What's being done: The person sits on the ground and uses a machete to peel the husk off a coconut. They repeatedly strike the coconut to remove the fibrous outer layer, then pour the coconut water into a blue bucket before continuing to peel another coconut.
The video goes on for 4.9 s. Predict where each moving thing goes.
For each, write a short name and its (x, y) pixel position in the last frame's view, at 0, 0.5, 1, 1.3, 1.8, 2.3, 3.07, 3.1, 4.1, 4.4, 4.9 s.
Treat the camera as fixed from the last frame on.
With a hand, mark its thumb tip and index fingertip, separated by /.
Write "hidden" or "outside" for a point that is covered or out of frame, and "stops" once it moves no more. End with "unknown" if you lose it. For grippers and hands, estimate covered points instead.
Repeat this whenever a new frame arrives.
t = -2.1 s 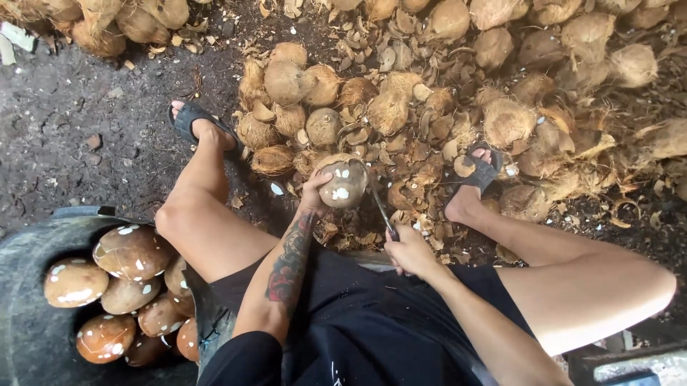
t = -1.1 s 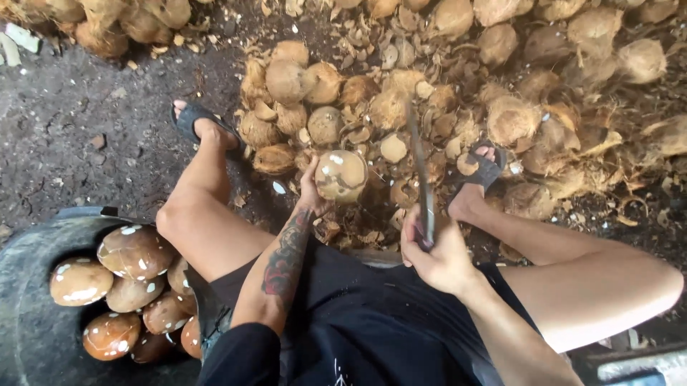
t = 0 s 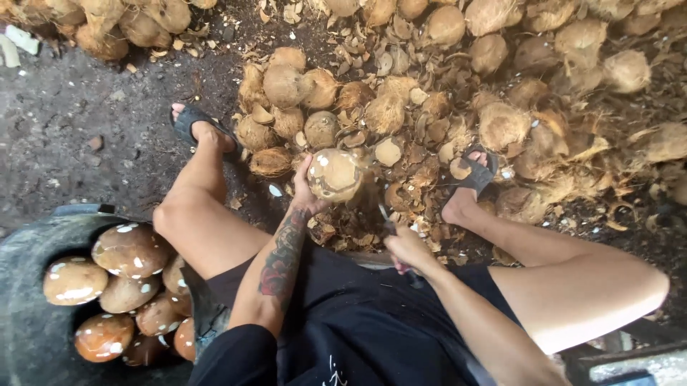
curved machete: (383, 212) (460, 253) (430, 200) (395, 236) (367, 209) (469, 263) (578, 231) (593, 271) (374, 211) (379, 224) (383, 213)
left hand: (311, 154)/(336, 157) (311, 163)/(333, 164) (323, 155)/(340, 162) (313, 150)/(340, 154) (309, 151)/(331, 152) (313, 158)/(332, 161) (323, 165)/(344, 161) (326, 165)/(345, 164) (329, 161)/(343, 161) (340, 174)/(342, 143) (336, 161)/(342, 158)
right hand: (386, 245)/(386, 242) (394, 249)/(389, 254) (397, 242)/(401, 246) (387, 243)/(390, 244) (375, 242)/(379, 247) (392, 245)/(399, 253) (433, 253)/(449, 252) (437, 260)/(451, 258) (381, 247)/(386, 251) (369, 252)/(375, 252) (385, 251)/(385, 249)

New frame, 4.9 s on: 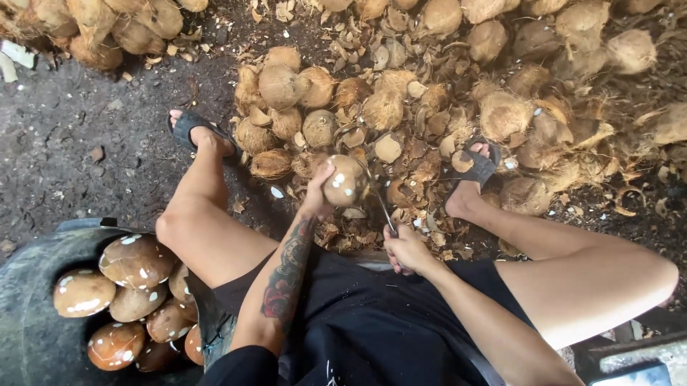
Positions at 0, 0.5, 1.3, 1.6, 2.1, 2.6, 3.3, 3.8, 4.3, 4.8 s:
brown coconut with white spots: (343, 180) (338, 180) (334, 184) (339, 182) (341, 175) (335, 174) (332, 172) (337, 176) (343, 191) (340, 181)
curved machete: (385, 212) (409, 230) (481, 251) (382, 215) (404, 199) (389, 221) (393, 224) (370, 205) (451, 195) (372, 217)
left hand: (336, 161)/(342, 157) (331, 160)/(333, 155) (318, 164)/(335, 168) (318, 164)/(335, 162) (306, 159)/(340, 156) (311, 155)/(333, 153) (308, 155)/(332, 152) (316, 159)/(333, 160) (322, 170)/(342, 172) (315, 158)/(335, 155)
right hand: (388, 251)/(388, 249) (392, 300)/(404, 297) (399, 252)/(409, 262) (386, 248)/(389, 253) (393, 215)/(395, 207) (383, 241)/(386, 243) (390, 248)/(389, 253) (376, 241)/(378, 232) (411, 246)/(413, 249) (387, 250)/(389, 240)

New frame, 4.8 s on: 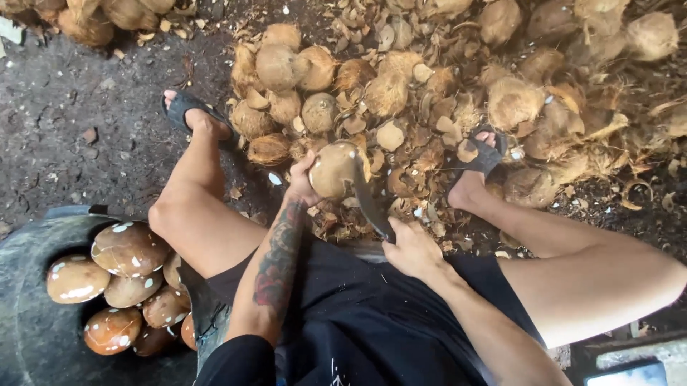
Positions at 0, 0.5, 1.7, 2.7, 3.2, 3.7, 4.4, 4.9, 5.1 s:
curved machete: (370, 208) (464, 166) (384, 211) (451, 186) (387, 207) (456, 180) (379, 201) (386, 191) (361, 207)
left hand: (312, 146)/(333, 143) (333, 151)/(351, 148) (334, 156)/(350, 144) (316, 150)/(335, 147) (323, 142)/(339, 142) (294, 147)/(322, 138) (303, 146)/(335, 144) (309, 148)/(326, 151) (312, 148)/(328, 151)
right hand: (385, 243)/(387, 232) (400, 240)/(413, 231) (368, 245)/(374, 240) (398, 240)/(403, 240) (380, 245)/(386, 242) (410, 242)/(413, 231) (368, 238)/(375, 235) (388, 229)/(390, 227) (371, 241)/(379, 231)

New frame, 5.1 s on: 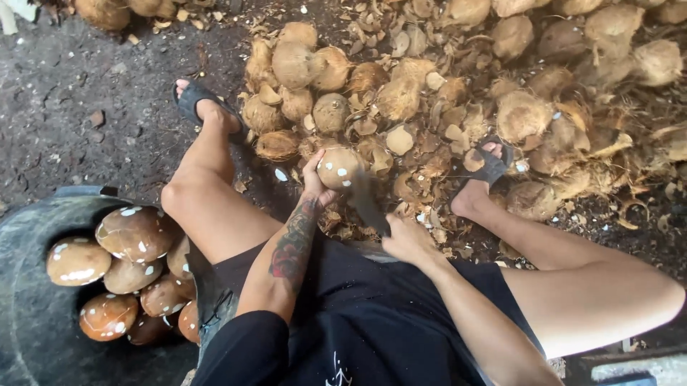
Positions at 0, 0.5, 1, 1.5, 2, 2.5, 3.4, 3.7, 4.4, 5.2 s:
brown coconut with white spots: (341, 168) (346, 173) (351, 170) (353, 162) (353, 163) (196, 144) outside outside outside outside
curved machete: (369, 208) (398, 188) (372, 209) (378, 195) (383, 195) (333, 190) outside outside outside outside
left hand: (324, 146)/(339, 150) (333, 149)/(350, 154) (338, 145)/(352, 151) (335, 139)/(351, 148) (333, 141)/(350, 148) (146, 162)/(174, 125) outside outside outside outside
right hand: (377, 243)/(385, 233) (395, 219)/(395, 209) (396, 234)/(394, 217) (385, 228)/(385, 218) (383, 230)/(383, 222) (349, 241)/(349, 241) outside outside outside outside

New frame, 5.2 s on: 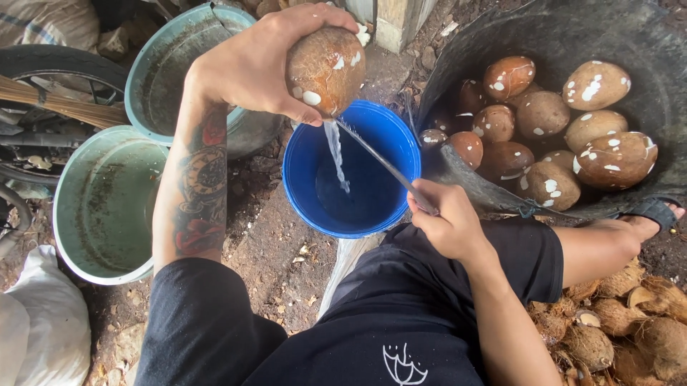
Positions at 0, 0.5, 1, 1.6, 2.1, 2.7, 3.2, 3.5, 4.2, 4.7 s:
brown coconut with white spots: (325, 71) (332, 66) (339, 60) (356, 83) outside (592, 373) (566, 355) (558, 362) (561, 350) (528, 341)
curved machete: (391, 168) (386, 179) (387, 180) (456, 180) outside outside outside outside outside (504, 364)
right hand: (414, 206)/(425, 215) (433, 204)/(436, 194) (436, 202)/(437, 194) (458, 233)/(466, 236) (609, 349)/(625, 361) outside outside outside (488, 383)/(487, 378) (479, 383)/(490, 379)

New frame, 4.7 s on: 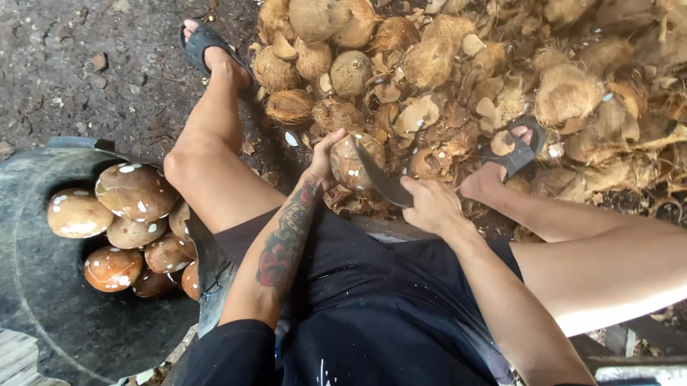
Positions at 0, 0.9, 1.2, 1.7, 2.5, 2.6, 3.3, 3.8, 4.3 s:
brown coconut with white spots: (357, 162) (354, 152) (376, 147) (364, 154) (365, 149) (368, 141) (360, 148) (361, 151) (363, 177)
curved machete: (386, 184) (431, 161) (421, 150) (394, 160) (395, 155) (423, 160) (378, 175) (421, 150) (464, 101)
left hand: (340, 129)/(363, 133) (328, 117)/(355, 117) (360, 124)/(373, 116) (343, 117)/(372, 127) (344, 114)/(369, 126) (330, 106)/(369, 115) (349, 116)/(365, 135) (350, 112)/(371, 130) (360, 147)/(371, 158)
right hand: (411, 208)/(406, 192) (431, 189)/(426, 190) (416, 176)/(413, 170) (403, 191)/(404, 180) (404, 188)/(402, 182) (413, 181)/(411, 181) (402, 202)/(401, 187) (413, 185)/(416, 173) (451, 136)/(476, 117)

